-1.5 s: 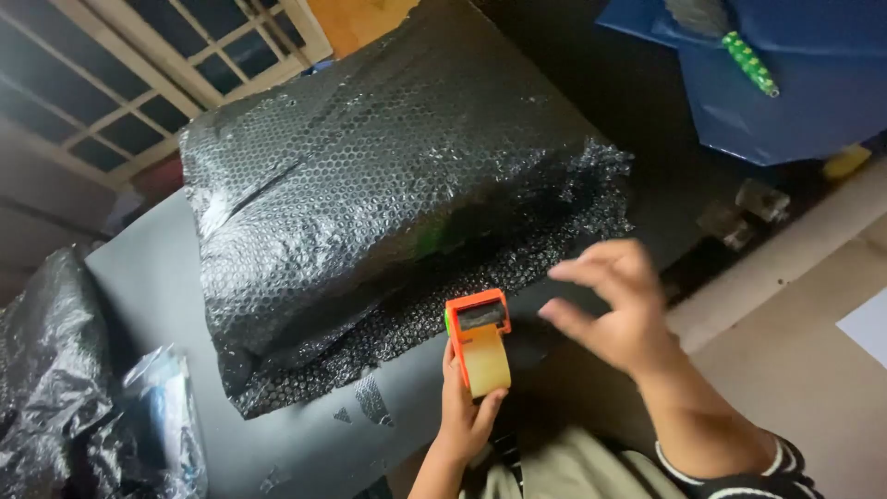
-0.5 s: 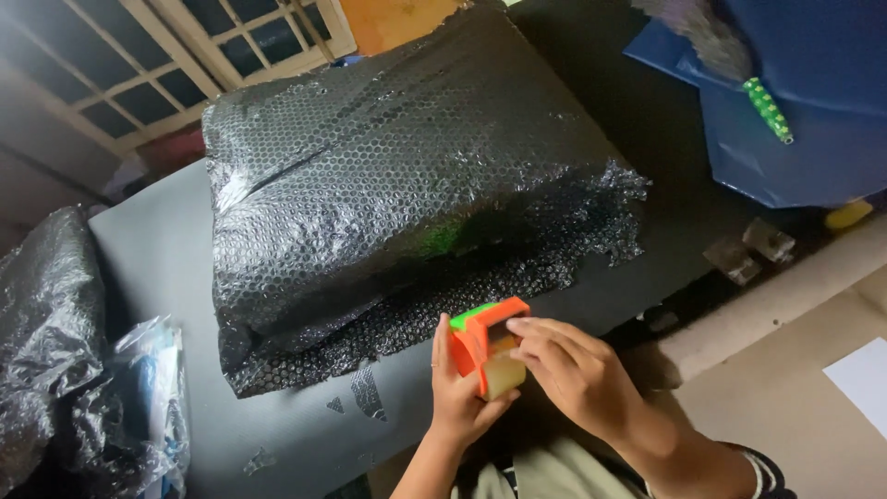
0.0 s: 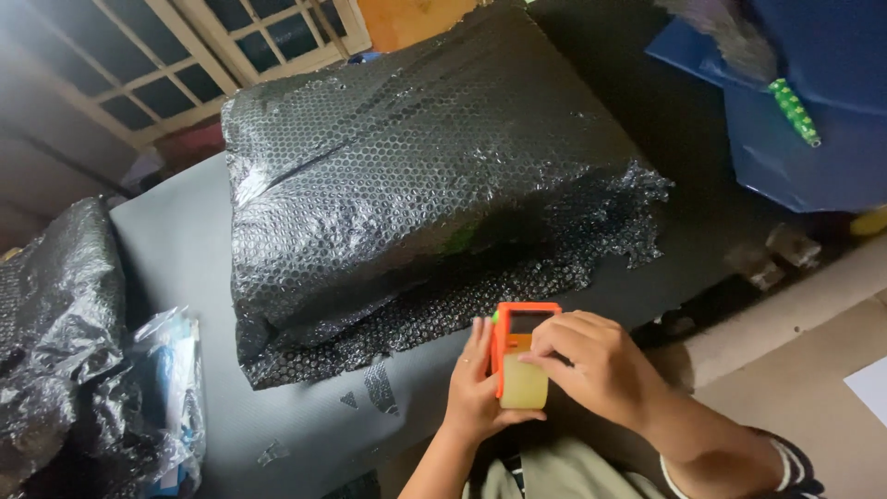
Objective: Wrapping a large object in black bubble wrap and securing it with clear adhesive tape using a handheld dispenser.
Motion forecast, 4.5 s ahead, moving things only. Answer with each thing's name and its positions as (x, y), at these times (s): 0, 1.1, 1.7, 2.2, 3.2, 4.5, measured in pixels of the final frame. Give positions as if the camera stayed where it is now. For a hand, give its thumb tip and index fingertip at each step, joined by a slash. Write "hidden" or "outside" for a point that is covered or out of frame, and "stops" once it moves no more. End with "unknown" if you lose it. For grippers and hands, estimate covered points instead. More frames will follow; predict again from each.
piece of clear tape: hidden (539, 278) (664, 255) (715, 288) (725, 290) (725, 290)
left hand: (541, 418)/(517, 349) (526, 422)/(487, 392) (524, 427)/(487, 397) (527, 424)/(504, 390) (532, 416)/(528, 388) (531, 418)/(519, 382)
right hand: (522, 355)/(546, 361) (519, 272)/(547, 260) (670, 259)/(694, 271) (719, 286)/(726, 314) (544, 323)/(552, 299) (547, 335)/(578, 347)

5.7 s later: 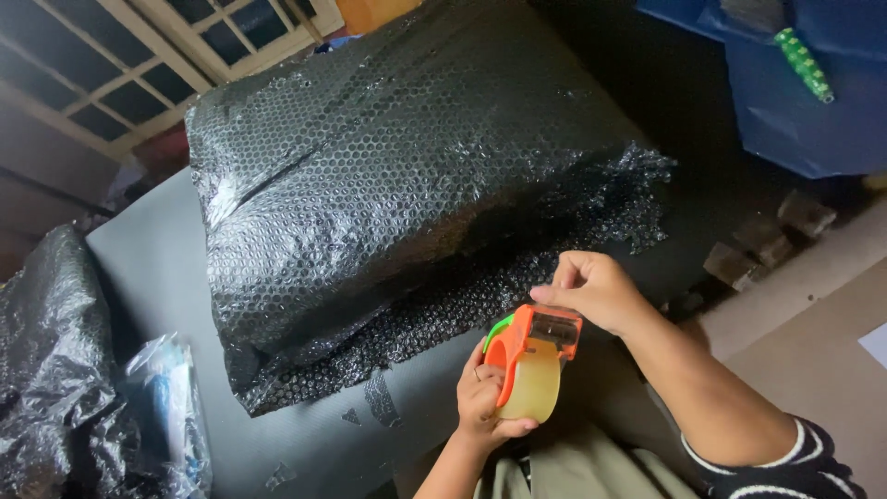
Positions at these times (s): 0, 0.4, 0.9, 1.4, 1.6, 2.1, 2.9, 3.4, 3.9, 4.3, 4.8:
orange tape dispenser with tape roll: (531, 360) (530, 370) (530, 368) (528, 366) (528, 369) (527, 368) (530, 373) (532, 370) (533, 381) (536, 369) (533, 375)
piece of clear tape: (554, 310) (674, 279) (687, 285) (709, 297) stops
left hand: (532, 424)/(504, 402) (534, 428)/(515, 399) (536, 427)/(520, 396) (541, 427)/(528, 384) (544, 428)/(531, 387) (546, 431)/(527, 404) (553, 432)/(531, 392) (550, 433)/(536, 388) (567, 454)/(539, 388) (546, 441)/(527, 407) (540, 429)/(521, 406)
right hand: (534, 291)/(571, 293) (673, 281)/(696, 294) (685, 283)/(699, 305) (608, 344)/(630, 319) (551, 356)/(561, 332) (549, 350)/(563, 322) (559, 364)/(567, 363) (567, 392)/(561, 362) (557, 387)/(598, 404) (572, 301)/(613, 304) (532, 313)/(544, 275)

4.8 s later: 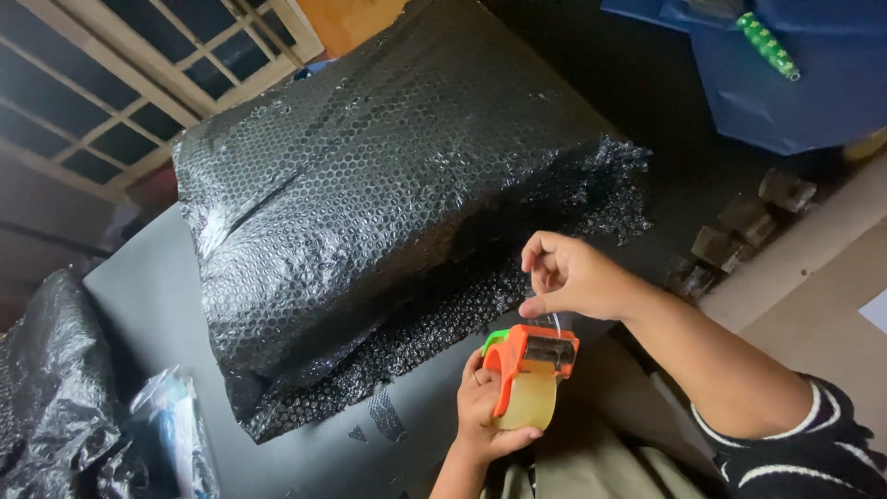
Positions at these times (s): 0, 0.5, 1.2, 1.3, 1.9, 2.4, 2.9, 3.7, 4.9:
piece of clear tape: (546, 313) (608, 293) (645, 315) (647, 310) (670, 323) (670, 323) (670, 323) hidden hidden
piece of clear tape: hidden hidden hidden hidden hidden hidden hidden (597, 383) (582, 330)
left hand: (539, 428)/(519, 408) (536, 431)/(523, 403) (540, 435)/(520, 414) (540, 436)/(516, 417) (550, 431)/(534, 373) (557, 434)/(537, 380) (558, 437)/(540, 380) (554, 444)/(541, 403) (556, 438)/(522, 424)
right hand: (521, 314)/(530, 275) (612, 304)/(639, 285) (640, 309)/(668, 319) (635, 307)/(663, 315) (604, 365)/(637, 346) (561, 357)/(571, 362) (554, 372)/(558, 369) (583, 355)/(624, 362) (562, 315)/(595, 320)

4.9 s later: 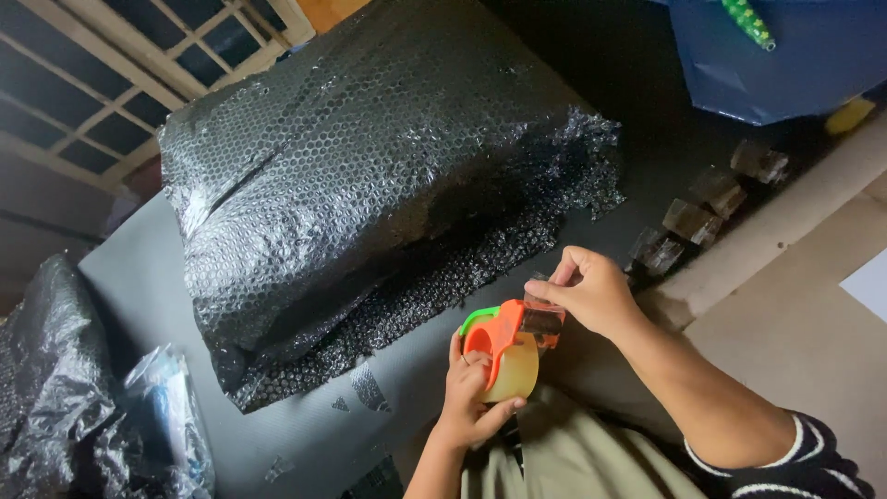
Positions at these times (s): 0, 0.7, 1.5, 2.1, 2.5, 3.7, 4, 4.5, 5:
orange tape dispenser with tape roll: (509, 349) (475, 375) (213, 467) stops
large package in black bubble wrap: (381, 194) (381, 194) (381, 194) (381, 194) (375, 174) (371, 163) (375, 164) (373, 160) (381, 167)
piece of clear tape: (542, 295) (587, 298) (563, 305) hidden hidden (576, 312) stops
left hand: (521, 400)/(491, 389) (481, 427)/(465, 365) (272, 453)/(228, 484) (397, 355)/(382, 329) (442, 326)/(408, 265) (403, 276)/(404, 263) (380, 253)/(384, 257) (378, 234)/(368, 239) (374, 234)/(371, 242)
right hand: (531, 285)/(562, 289) (586, 291)/(606, 288) (565, 313)/(556, 271) (471, 302)/(458, 279) (467, 312)/(461, 284) (419, 244)/(418, 237) (411, 215)/(411, 218) (425, 190)/(433, 166) (827, 183)/(832, 178)

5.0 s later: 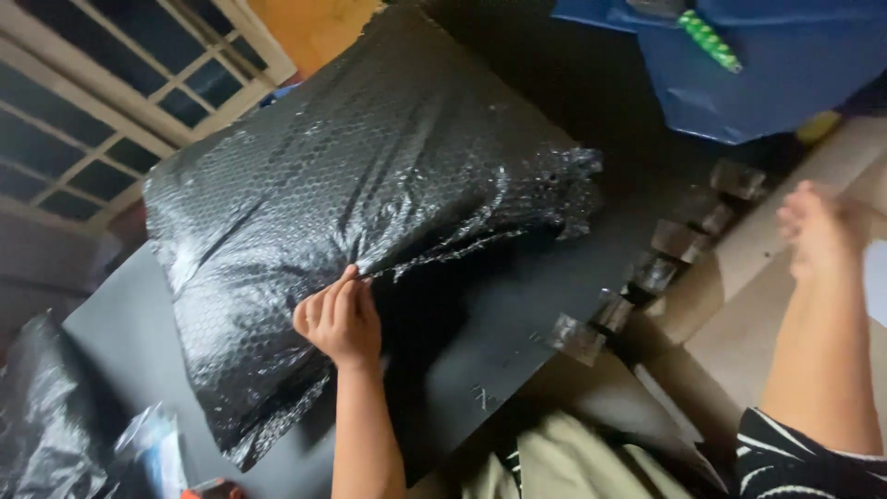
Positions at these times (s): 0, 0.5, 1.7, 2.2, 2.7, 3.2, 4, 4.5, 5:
large package in black bubble wrap: (363, 215) (354, 214) (325, 204) (332, 201) (356, 194) (351, 219) (340, 233) (345, 217) (348, 226)
piece of clear tape: (737, 179) (707, 163) (371, 270) (370, 261) (449, 223) stops
left hand: (362, 274)/(359, 282) (357, 276)/(355, 283) (363, 276)/(355, 283) (357, 284)/(346, 285) (202, 359)/(196, 372) (295, 423)/(292, 399) (368, 420)/(364, 391) (343, 413)/(323, 407) (324, 414)/(317, 415)
right hand: (800, 188)/(804, 183) (730, 165)/(727, 161) (384, 277)/(377, 272) (387, 269)/(363, 245) (458, 223)/(444, 204) (412, 422)/(370, 405) (377, 432)/(400, 437) (320, 392)/(337, 402) (491, 263)/(499, 258)

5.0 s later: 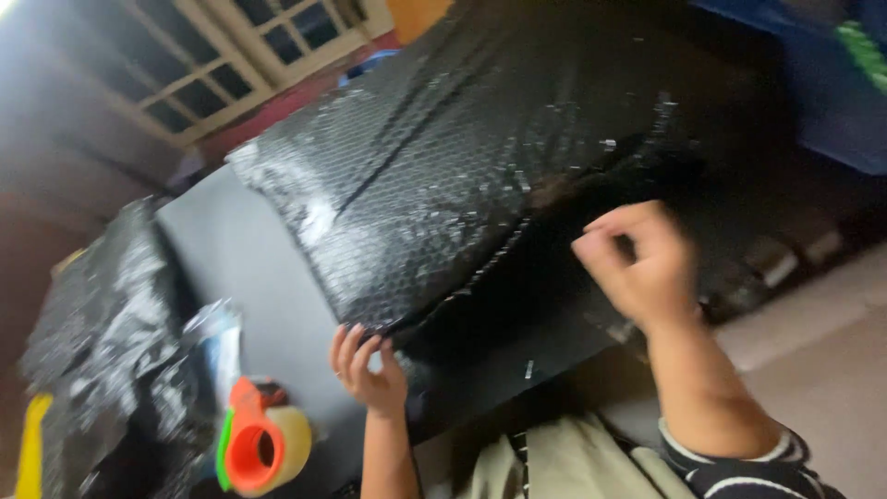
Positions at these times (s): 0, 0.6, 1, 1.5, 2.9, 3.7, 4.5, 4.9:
large package in black bubble wrap: (457, 166) (463, 165) (452, 165) (438, 163) (443, 156) (440, 169) (431, 179) (430, 178)
piece of clear tape: (815, 238) (833, 234) (474, 361) (379, 336) (265, 303) stops
left hand: (383, 343)/(377, 341) (385, 344)/(375, 346) (388, 345)/(380, 348) (388, 344)/(383, 347) (406, 325)/(382, 320) (507, 308)/(532, 298) (564, 295)/(569, 293) (565, 296)/(569, 292)
right hand: (585, 235)/(594, 232) (838, 232)/(840, 229) (483, 350)/(488, 357) (388, 318)/(402, 327) (457, 284)/(447, 266) (637, 258)/(662, 247) (595, 301)/(588, 282) (653, 297)/(645, 276)

